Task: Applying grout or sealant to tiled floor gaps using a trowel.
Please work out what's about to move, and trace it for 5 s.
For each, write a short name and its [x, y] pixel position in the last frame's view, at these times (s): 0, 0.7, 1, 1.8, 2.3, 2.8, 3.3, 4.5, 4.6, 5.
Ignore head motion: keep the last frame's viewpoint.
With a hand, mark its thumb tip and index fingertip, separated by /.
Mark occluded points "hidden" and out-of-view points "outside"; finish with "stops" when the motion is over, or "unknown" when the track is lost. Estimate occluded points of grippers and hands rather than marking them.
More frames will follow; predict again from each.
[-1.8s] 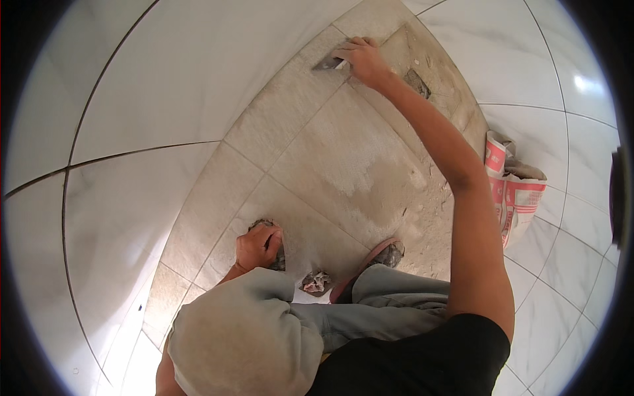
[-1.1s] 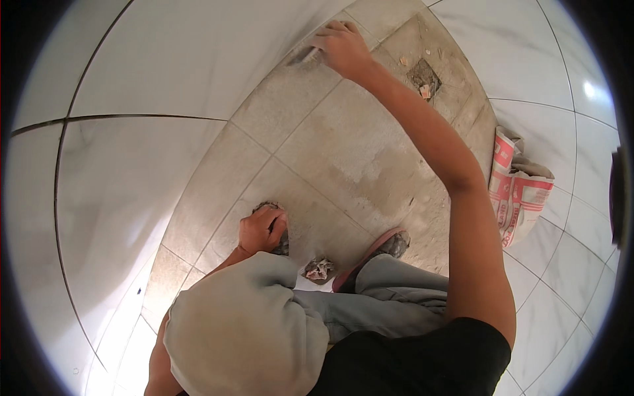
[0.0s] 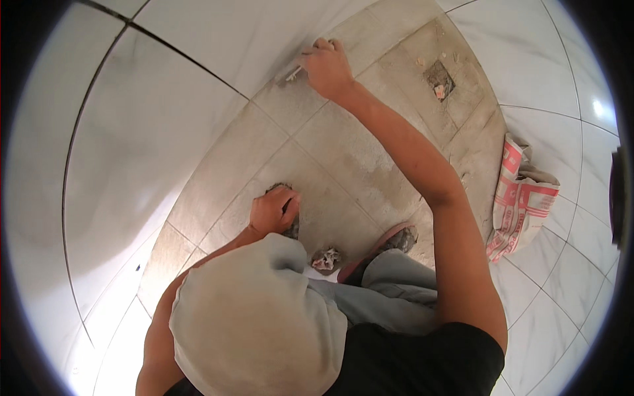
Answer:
dark rectangular grout scraper: [293, 67] [278, 85] [295, 102] [334, 58] [370, 39] [310, 72] [390, 128] [428, 197] [451, 214] [399, 198]
left hand: [298, 198]/[298, 196] [300, 197]/[300, 194] [298, 199]/[298, 196] [299, 198]/[299, 195] [299, 199]/[299, 199] [299, 201]/[299, 200] [288, 199]/[289, 196] [290, 200]/[290, 197] [290, 200]/[289, 196] [283, 194]/[282, 193]
right hand: [312, 67]/[303, 62] [291, 83]/[284, 77] [305, 105]/[297, 101] [349, 66]/[344, 65] [377, 43]/[375, 38] [325, 79]/[326, 81] [393, 134]/[396, 139] [429, 199]/[429, 211] [449, 209]/[452, 217] [399, 213]/[404, 207]

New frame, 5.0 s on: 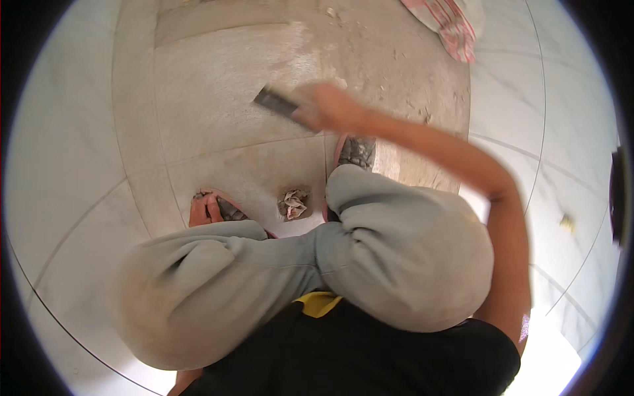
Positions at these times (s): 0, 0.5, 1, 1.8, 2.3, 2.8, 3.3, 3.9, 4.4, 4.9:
dark rectangular grout scraper: [284, 106] [291, 112] [261, 139] [289, 50] [262, 77] [263, 148] [332, 94] [337, 129] [349, 108] [347, 116]
left hand: [211, 199]/[212, 196] [205, 192]/[207, 195] [145, 4]/[136, 20] [119, 21]/[113, 37] [117, 30]/[112, 46] [124, 25]/[119, 37] [122, 49]/[116, 59] [101, 57]/[98, 59] [127, 34]/[125, 38] [111, 46]/[112, 43]
right hand: [296, 117]/[300, 106] [293, 125]/[301, 118] [274, 149]/[283, 137] [291, 68]/[298, 66] [287, 76]/[293, 78] [284, 146]/[288, 142] [340, 111]/[349, 109] [356, 126]/[366, 126] [349, 115]/[352, 110] [344, 114]/[347, 108]

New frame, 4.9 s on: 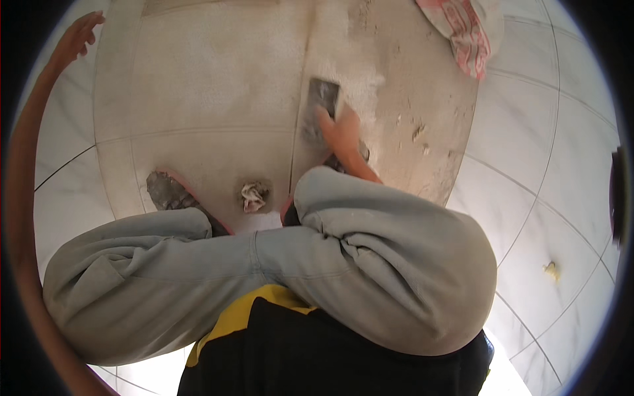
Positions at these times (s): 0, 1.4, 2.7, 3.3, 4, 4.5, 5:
dark rectangular grout scraper: [321, 107] [323, 22] outside outside [322, 72] [348, 89] [336, 64]
left hand: [98, 17]/[102, 13] [96, 35]/[98, 44] [148, 52]/[165, 17] [140, 53]/[153, 15] outside [110, 29]/[106, 26] [118, 30]/[117, 32]
right hand: [317, 104]/[324, 99] [327, 28]/[338, 37] outside outside [320, 77]/[329, 86] [340, 105]/[346, 93] [331, 89]/[338, 77]

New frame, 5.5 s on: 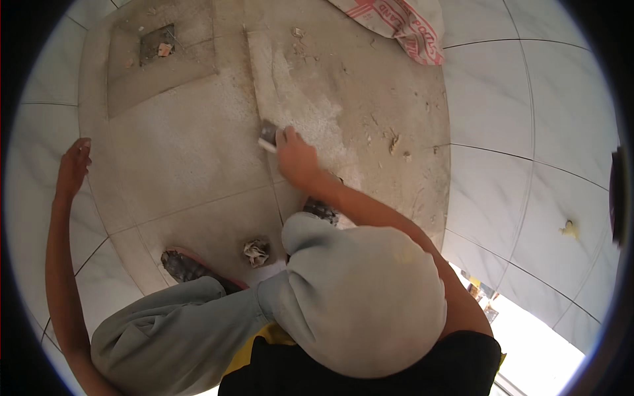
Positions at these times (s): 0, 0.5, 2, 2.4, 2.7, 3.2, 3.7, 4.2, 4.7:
dark rectangular grout scraper: [271, 138] [254, 118] [258, 150] [241, 191] [241, 195] [241, 199] [247, 172] [261, 177] [208, 188]
left hand: [86, 141]/[88, 141] [82, 143]/[84, 144] [95, 126]/[92, 119] [97, 122]/[95, 119] [92, 124]/[89, 130] [82, 132]/[87, 133] [84, 144]/[92, 146] [95, 170]/[98, 177] [87, 167]/[90, 180]
right hand: [289, 131]/[290, 122] [274, 112]/[277, 104] [270, 162]/[268, 152] [250, 142]/[243, 132] [250, 182]/[238, 170] [246, 189]/[237, 179] [259, 168]/[237, 164] [265, 171]/[242, 174] [225, 181]/[207, 182]

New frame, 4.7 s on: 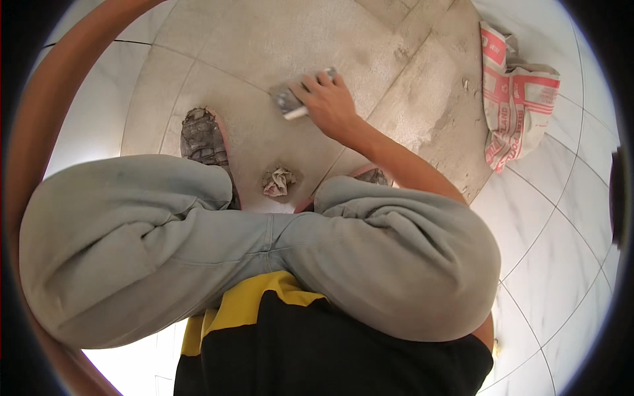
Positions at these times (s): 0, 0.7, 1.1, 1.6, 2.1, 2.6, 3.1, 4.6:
dark rectangular grout scraper: [297, 96] [266, 83] [286, 49] [235, 26] [256, 11] outside [237, 80] [302, 45]
right hand: [317, 106]/[302, 90] [276, 70]/[276, 53] [278, 68]/[275, 60] [243, 27]/[248, 19] [279, 2]/outside [273, 1]/outside [257, 42]/[264, 32] [324, 38]/[327, 41]

